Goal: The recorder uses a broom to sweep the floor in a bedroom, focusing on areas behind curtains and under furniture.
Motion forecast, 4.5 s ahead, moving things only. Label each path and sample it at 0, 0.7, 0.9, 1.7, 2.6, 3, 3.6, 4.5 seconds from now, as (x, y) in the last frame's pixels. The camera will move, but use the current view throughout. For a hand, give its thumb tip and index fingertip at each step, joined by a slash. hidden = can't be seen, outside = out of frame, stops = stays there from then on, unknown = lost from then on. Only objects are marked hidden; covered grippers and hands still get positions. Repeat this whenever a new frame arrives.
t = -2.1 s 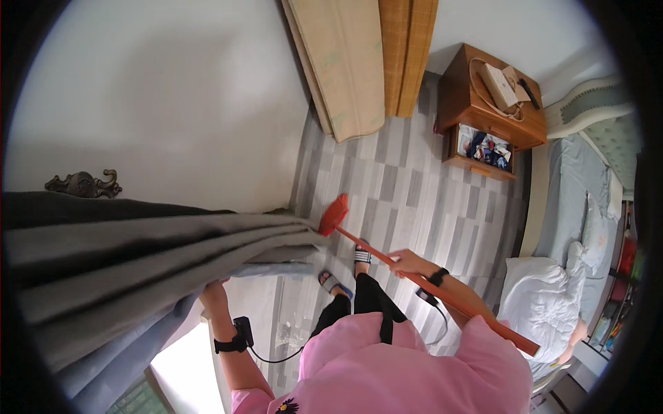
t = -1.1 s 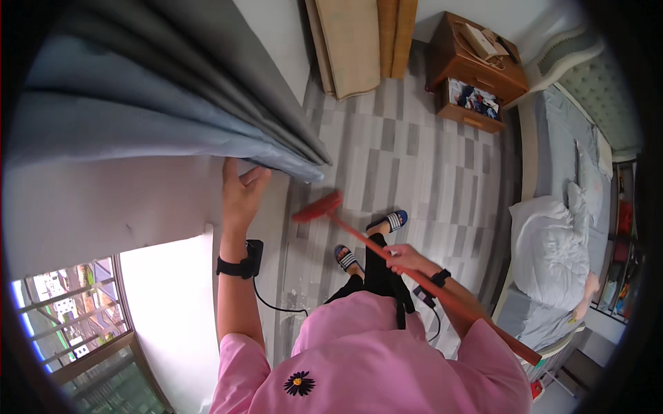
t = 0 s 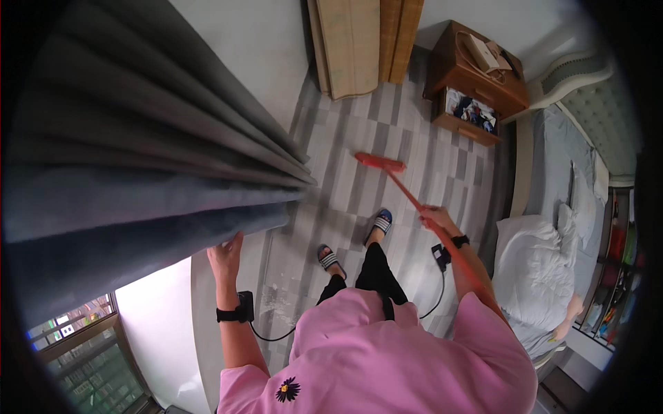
red broom: (421, 208) (432, 210) (434, 161) (372, 14) (384, 20) outside (337, 7) (294, 51)
grey and blue curtain: (145, 166) (197, 95) stops
left hand: (240, 236)/(228, 227) (428, 216)/(432, 203) (429, 159)/(431, 157) (371, 43)/(370, 40) (388, 49)/(388, 46) (355, 22)/(353, 19) (353, 29)/(350, 26) (298, 54)/(296, 54)
right hand: (418, 216)/(416, 213) (443, 210)/(432, 207) (501, 159)/(498, 145) outside outside outside outside outside

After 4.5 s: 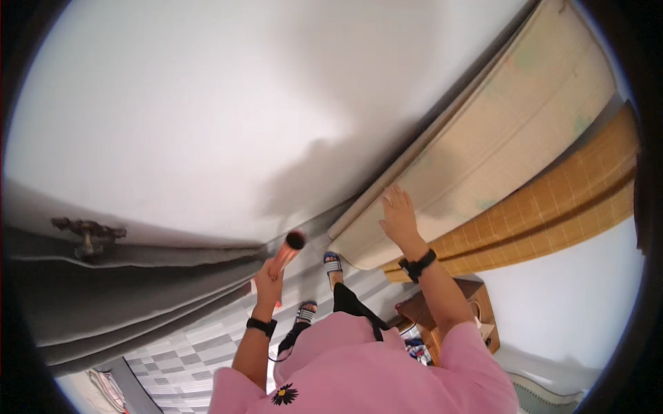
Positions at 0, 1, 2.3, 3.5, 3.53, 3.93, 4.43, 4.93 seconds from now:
red broom: (281, 260) (232, 294) (240, 319) (237, 321) (237, 319) (241, 311) (249, 288) (255, 294)
folded bamboo mat with beige backing: (492, 140) (492, 194) (498, 164) (526, 231) (526, 232) (530, 240) (544, 243) (548, 235)
left hand: (278, 269)/(277, 266) (252, 273)/(254, 271) (247, 289)/(249, 287) (253, 299)/(255, 295) (255, 297)/(258, 294) (263, 295)/(263, 291) (266, 281)/(268, 279) (271, 287)/(272, 283)
right hand: (380, 221)/(382, 201) (429, 232)/(431, 232) (437, 163)/(439, 152) (467, 259)/(479, 237) (468, 261)/(480, 238) (475, 275)/(477, 242) (484, 263)/(477, 248) (464, 243)/(471, 226)

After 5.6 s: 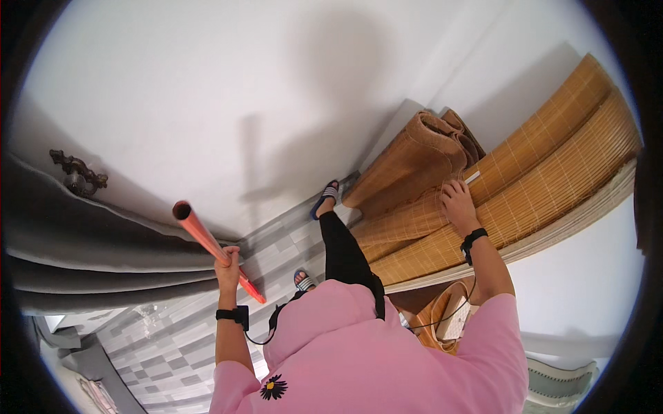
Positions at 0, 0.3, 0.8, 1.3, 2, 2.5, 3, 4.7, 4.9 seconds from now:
red broom: (218, 250) (231, 238) (269, 221) (274, 225) (282, 225) (282, 222) (291, 214) (413, 180) (435, 174)
folded bamboo mat with beige backing: (513, 197) (513, 197) (511, 202) (522, 133) stops
folded brown woven mat: (409, 174) (409, 174) (409, 174) (409, 174) (423, 179) (423, 189) (426, 188) (443, 160) (443, 160)
left hand: (233, 253)/(235, 252) (242, 247)/(243, 245) (265, 236)/(267, 235) (269, 235)/(269, 232) (274, 234)/(275, 230) (273, 231)/(275, 228) (283, 224)/(282, 220) (379, 210)/(384, 207) (416, 203)/(420, 199)
right hand: (442, 206)/(443, 196) (442, 205)/(443, 201) (443, 213)/(443, 204) (412, 178)/(413, 161) (440, 143)/(439, 137) (461, 162)/(463, 164) (454, 164)/(458, 166) (505, 136)/(502, 125) (560, 141)/(549, 150)

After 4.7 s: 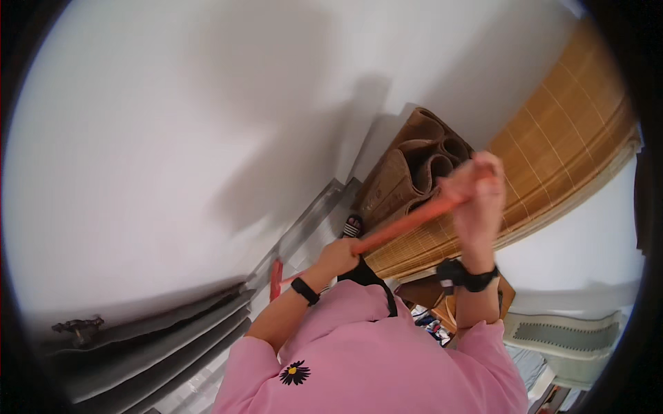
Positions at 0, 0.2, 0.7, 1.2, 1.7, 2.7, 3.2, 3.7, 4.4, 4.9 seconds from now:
red broom: (375, 239) (398, 229) (391, 179) (395, 179) (400, 181) (398, 159) (401, 155) (399, 158) (395, 165) (394, 176)
left hand: (354, 256)/(359, 249) (391, 240)/(395, 233) (390, 198)/(390, 190) (391, 202)/(394, 192) (398, 206)/(399, 199) (396, 187)/(398, 180) (399, 184)/(402, 180) (400, 187)/(402, 183) (396, 192)/(398, 186) (396, 203)/(398, 197)
right hand: (481, 188)/(475, 158) (566, 187)/(547, 202) (493, 143)/(489, 161) (527, 123)/(521, 146) (538, 122)/(531, 143) (506, 92)/(505, 115) (505, 89)/(503, 111) (509, 91)/(507, 112) (490, 91)/(488, 112) (490, 104)/(491, 123)

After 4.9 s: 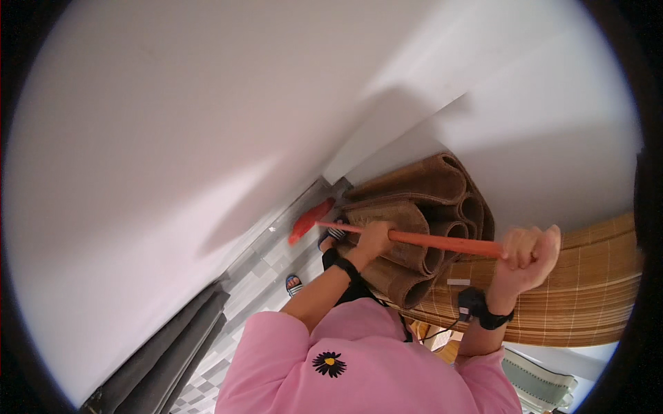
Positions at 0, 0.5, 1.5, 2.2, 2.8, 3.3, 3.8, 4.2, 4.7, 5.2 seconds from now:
red broom: (402, 237) (395, 237) (390, 274) (391, 265) (393, 252) (393, 247) (378, 238) (334, 283) (408, 237) (407, 242)
left hand: (392, 242)/(396, 234) (383, 237)/(386, 228) (378, 262)/(383, 257) (373, 258)/(375, 253) (381, 249)/(383, 243) (384, 244)/(387, 233) (370, 237)/(369, 225) (322, 282)/(325, 275) (397, 239)/(400, 231) (393, 237)/(395, 226)
right hand: (555, 238)/(543, 256) (554, 249)/(543, 263) (550, 312)/(535, 325) (548, 281)/(536, 294) (546, 268)/(534, 282) (550, 264)/(540, 278) (528, 244)/(518, 260) (460, 249)/(458, 264) (556, 287)/(538, 300) (541, 277)/(524, 291)

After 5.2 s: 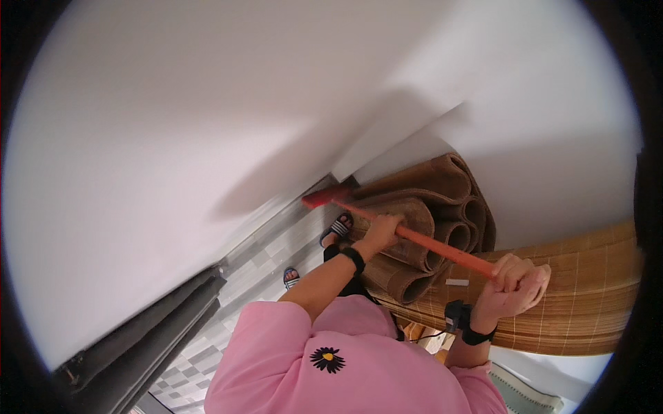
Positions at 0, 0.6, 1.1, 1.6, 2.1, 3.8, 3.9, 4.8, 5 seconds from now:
red broom: (412, 236) (386, 261) (342, 331) (313, 358) (341, 377) (296, 390) (306, 394) (304, 398) (303, 358)
left hand: (397, 235)/(401, 225) (383, 249)/(385, 244) (343, 311)/(346, 305) (313, 325)/(310, 319) (344, 338)/(343, 335) (299, 372)/(301, 367) (312, 375)/(314, 371) (296, 378)/(298, 375) (298, 363)/(300, 358)
right hand: (543, 270)/(526, 285) (520, 334)/(496, 341) (488, 402)/(474, 400) outside outside outside/(381, 413) outside outside (431, 413)/(439, 395)

